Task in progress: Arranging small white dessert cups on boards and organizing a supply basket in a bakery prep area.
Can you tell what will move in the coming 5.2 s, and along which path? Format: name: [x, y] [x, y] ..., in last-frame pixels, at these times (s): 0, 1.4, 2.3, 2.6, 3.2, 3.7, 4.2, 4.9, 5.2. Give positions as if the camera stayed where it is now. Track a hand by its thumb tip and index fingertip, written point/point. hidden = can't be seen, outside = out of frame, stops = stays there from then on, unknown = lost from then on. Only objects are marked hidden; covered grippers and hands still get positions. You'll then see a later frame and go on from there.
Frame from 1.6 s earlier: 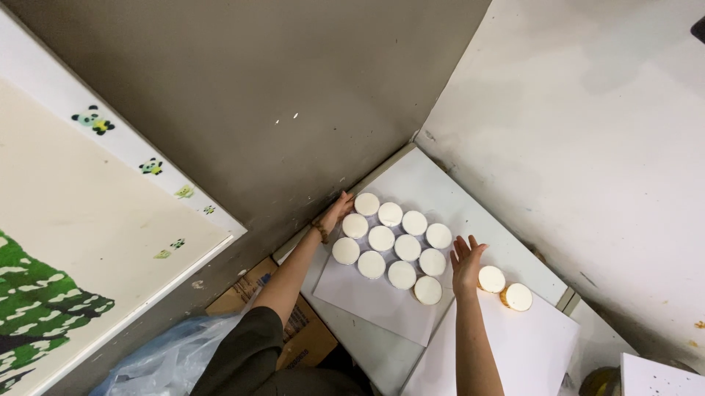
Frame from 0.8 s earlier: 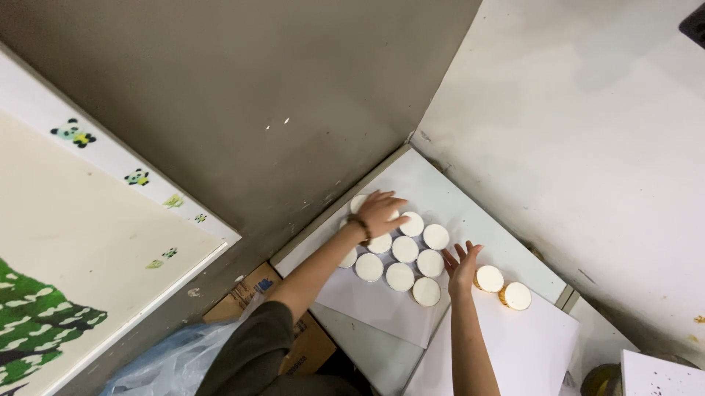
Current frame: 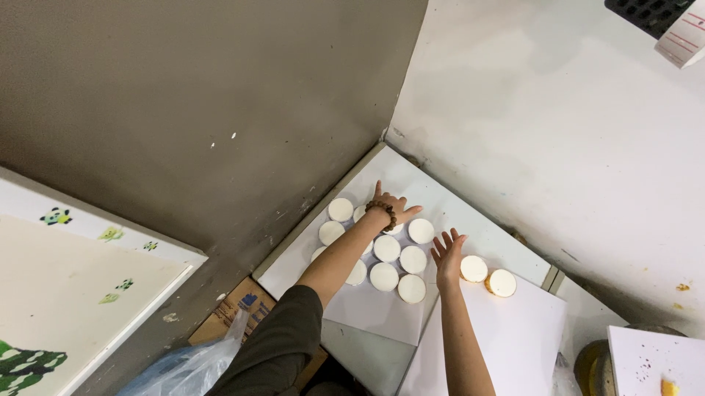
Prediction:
white-lidded orange dessert cup: [474, 268] [474, 268] [474, 268] [474, 268] [474, 268] [474, 268] [468, 259] [331, 287] [315, 272]
white-lidded orange dessert cup: [501, 283] [501, 283] [501, 283] [501, 283] [501, 283] [501, 283] [501, 280] [389, 299] [343, 286]
left hand: [421, 208]/[403, 203] [415, 212]/[411, 204] [334, 192]/[325, 187] [305, 226]/[307, 223] [339, 290]/[340, 289] [376, 309]/[377, 303] [472, 274]/[442, 234] [341, 298]/[317, 261] [329, 282]/[295, 246]
right hand: [465, 237]/[453, 228] [444, 217]/[437, 204] [451, 238]/[448, 225] [451, 291]/[440, 280] [457, 295]/[461, 288] [490, 298]/[526, 298] [481, 281]/[530, 280] [384, 310]/[420, 280] [341, 294]/[372, 265]

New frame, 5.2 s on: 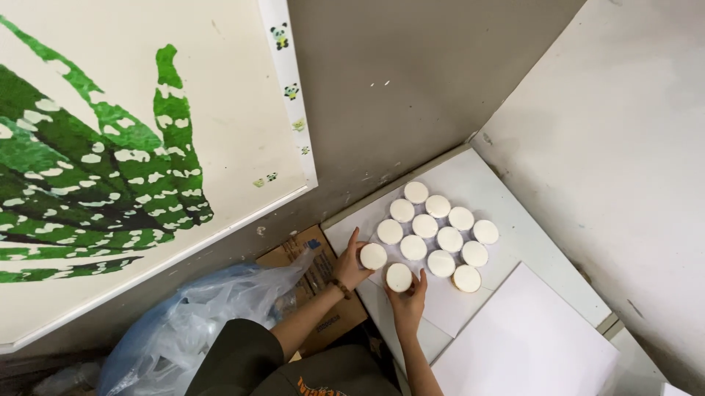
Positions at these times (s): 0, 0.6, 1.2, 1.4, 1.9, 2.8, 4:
white-lidded orange dessert cup: [373, 256] [382, 262] [392, 268] [391, 264] [396, 263] [401, 272] [401, 272]
white-lidded orange dessert cup: [399, 277] [407, 276] [418, 280] [416, 278] [422, 279] [427, 288] [427, 288]
white-lidded orange dessert cup: [466, 278] [466, 278] [466, 278] [466, 278] [466, 278] [466, 278] [455, 342]
left hand: [376, 271]/[355, 227] [381, 276]/[361, 232] [390, 285]/[370, 240] [390, 279]/[369, 236] [392, 277]/[371, 235] [361, 278]/[365, 249] outside
right hand: [387, 286]/[424, 269] [395, 286]/[432, 271] [408, 292]/[434, 286] [407, 289]/[432, 285] [411, 289]/[435, 289] [410, 330]/[422, 308] [433, 314]/[475, 290]

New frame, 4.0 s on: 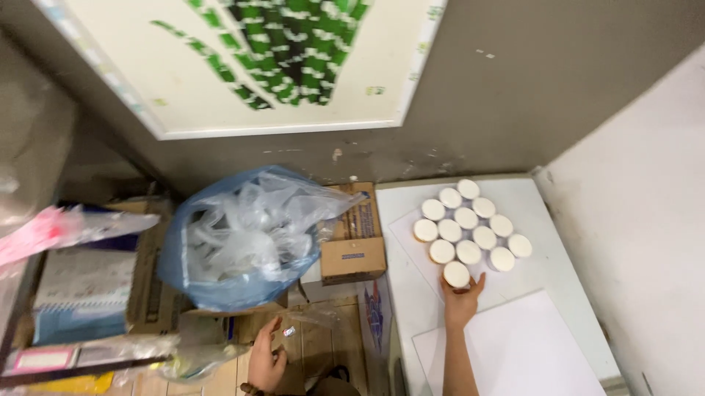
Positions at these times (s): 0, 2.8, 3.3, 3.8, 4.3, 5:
white-lidded orange dessert cup: [456, 275] hidden hidden [471, 255] stops
white-lidded dessert cup: hidden outside outside outside [475, 345] [494, 257]
left hand: [282, 348]/[275, 317] outside outside outside [308, 314]/[318, 289] [415, 198]/[417, 196]
right hand: [440, 278]/[485, 273] outside outside outside [458, 341]/[488, 345] [495, 274]/[522, 267]

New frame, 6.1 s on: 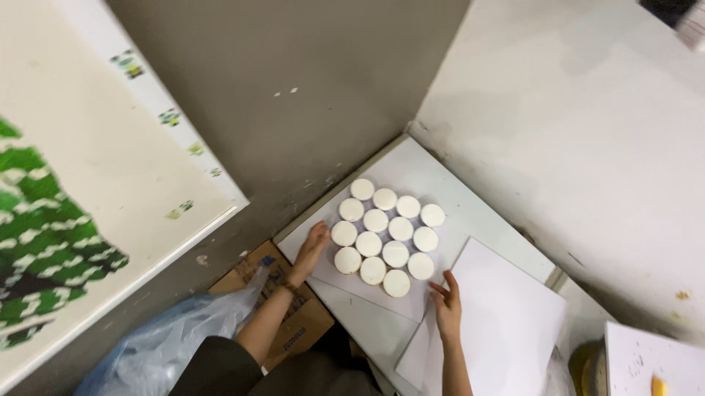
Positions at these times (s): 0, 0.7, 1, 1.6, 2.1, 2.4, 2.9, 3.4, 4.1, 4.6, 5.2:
large white board: [487, 330] [479, 344] [480, 340] outside hidden hidden hidden hidden hidden hidden hidden
left hand: [326, 232]/[322, 221] [408, 368]/[405, 358] [403, 371]/[404, 365] outside unknown
right hand: [439, 296]/[451, 272] outside outside unknown

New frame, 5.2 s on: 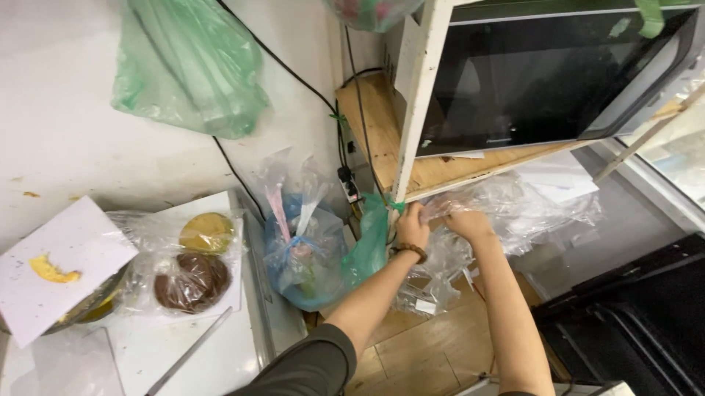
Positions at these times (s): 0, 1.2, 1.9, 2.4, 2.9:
large white board: hidden hidden [500, 257] [435, 286] outside
left hand: [421, 215]/[422, 207] [441, 229]/[441, 224] [456, 311]/[465, 300] outside/[396, 384] outside
right hand: [442, 211]/[444, 204] [472, 207]/[485, 197] [544, 254]/[580, 229] unknown

